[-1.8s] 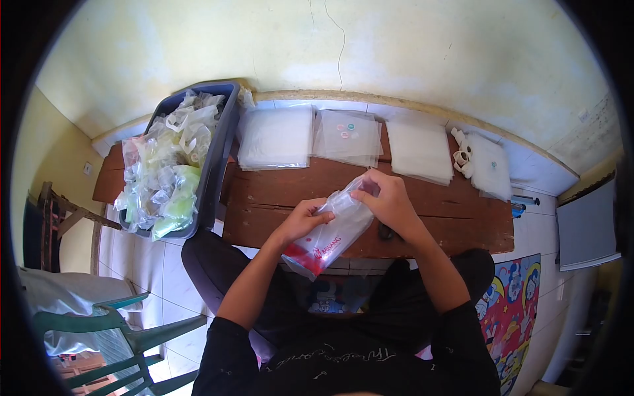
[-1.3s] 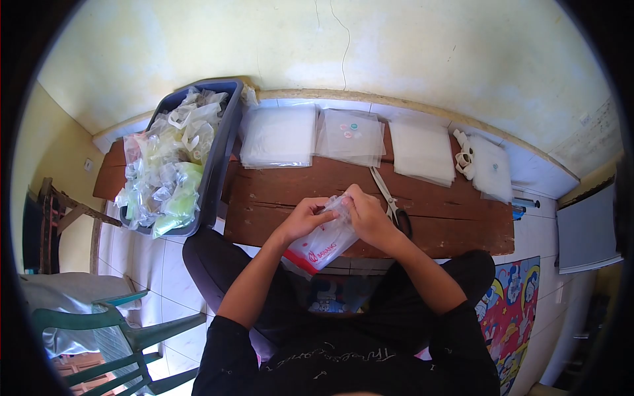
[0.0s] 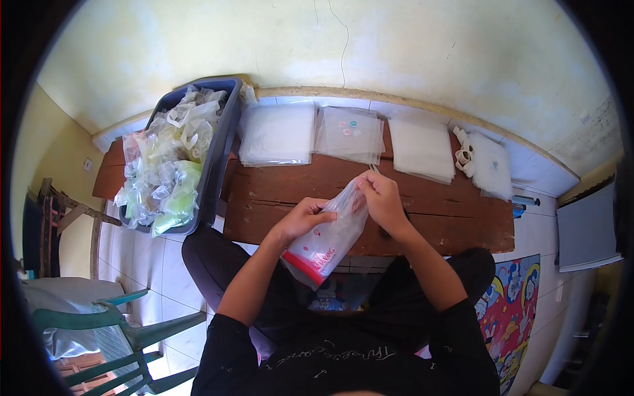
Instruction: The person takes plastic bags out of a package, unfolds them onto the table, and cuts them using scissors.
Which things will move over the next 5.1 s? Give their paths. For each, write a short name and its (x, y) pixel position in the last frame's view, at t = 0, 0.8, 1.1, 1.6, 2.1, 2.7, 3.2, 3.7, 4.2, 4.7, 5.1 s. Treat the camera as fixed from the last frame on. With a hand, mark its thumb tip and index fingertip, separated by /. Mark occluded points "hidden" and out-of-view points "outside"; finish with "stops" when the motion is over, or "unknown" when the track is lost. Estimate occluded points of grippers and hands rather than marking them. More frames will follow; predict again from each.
plastic bag package with red label: (323, 245) (325, 238) (327, 236) (313, 238) (270, 191) (262, 195) stops
clear plastic bag: (355, 191) (345, 192) (363, 181) (400, 117) (360, 176) (349, 208) (345, 204) (342, 209) (344, 201) (353, 198) (344, 189)
left hand: (337, 217)/(343, 215) (338, 205)/(342, 206) (345, 207)/(349, 209) (316, 199)/(321, 203) (256, 140)/(255, 144) (323, 196)/(313, 184) (327, 195)/(322, 184) (313, 178)/(304, 161) (304, 165)/(296, 145) (325, 188)/(321, 157) (312, 174)/(311, 156)
right hand: (358, 180)/(356, 189) (347, 187)/(345, 192) (377, 156)/(372, 170) (480, 87)/(464, 88) (416, 137)/(404, 141) (374, 199)/(371, 193) (381, 188)/(374, 179) (383, 185)/(378, 183) (382, 191)/(387, 161) (398, 174)/(394, 162) (383, 195)/(383, 175)

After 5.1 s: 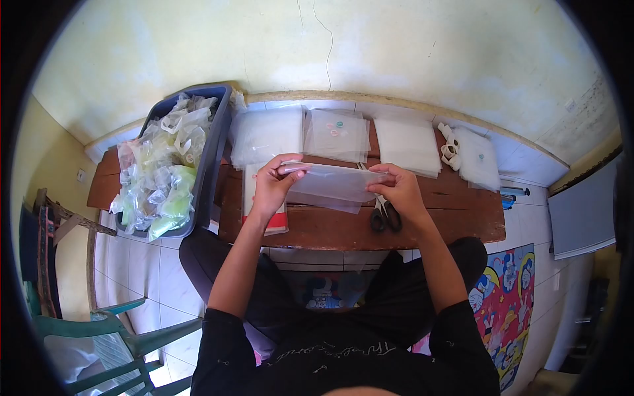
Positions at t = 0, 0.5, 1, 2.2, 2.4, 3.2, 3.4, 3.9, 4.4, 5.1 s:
clear plastic bag: (333, 185) (338, 176) (341, 188) (317, 209) (317, 206) (323, 202) (322, 192) (318, 180) stops
left hand: (302, 172)/(300, 155) (294, 168)/(296, 151) (303, 168)/(309, 170) (297, 191)/(296, 178) (293, 188)/(292, 174) (298, 178)/(296, 167) (291, 176)/(284, 162) (283, 167)/(275, 153) (290, 165)/(282, 154) (314, 187)/(305, 169)
right hand: (371, 189)/(370, 170) (385, 169)/(379, 171) (390, 164)/(383, 164) (322, 201)/(327, 176) (322, 196)/(329, 175) (338, 174)/(347, 162) (340, 165)/(346, 155) (339, 153)/(341, 141) (321, 169)/(323, 153) (313, 177)/(315, 160)

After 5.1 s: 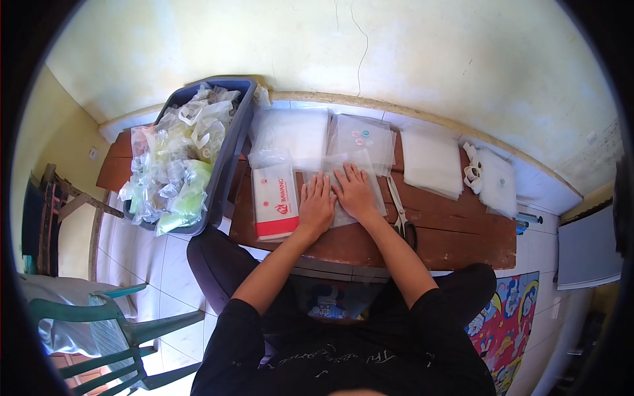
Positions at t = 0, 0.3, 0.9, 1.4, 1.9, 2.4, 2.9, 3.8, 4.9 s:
clear plastic bag: (340, 190) (339, 191) (338, 192) (339, 194) (347, 190) (346, 187) (340, 171) stops
left hand: (334, 197)/(326, 177) (334, 200)/(326, 179) (326, 196)/(317, 178) (323, 189)/(321, 174) (340, 182)/(337, 168) (340, 181)/(336, 166) (336, 171)/(332, 156) (338, 172)/(334, 157) (344, 172)/(341, 156)
right hand: (334, 186)/(337, 169) (336, 184)/(340, 166) (343, 177)/(350, 157) (343, 177)/(350, 158) (355, 170)/(363, 154) (368, 166)/(371, 162) (362, 152)/(364, 149) (370, 178)/(371, 166) unknown

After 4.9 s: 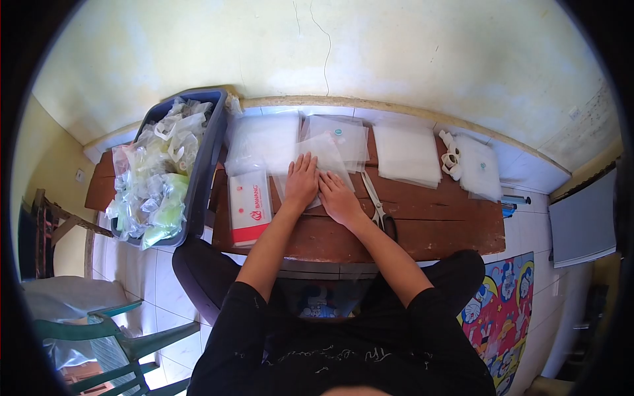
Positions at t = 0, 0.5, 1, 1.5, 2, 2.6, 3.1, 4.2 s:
black-handled scissors: (379, 209) (376, 202) (377, 209) (381, 208) (379, 209) (388, 223) (389, 226) (378, 210)

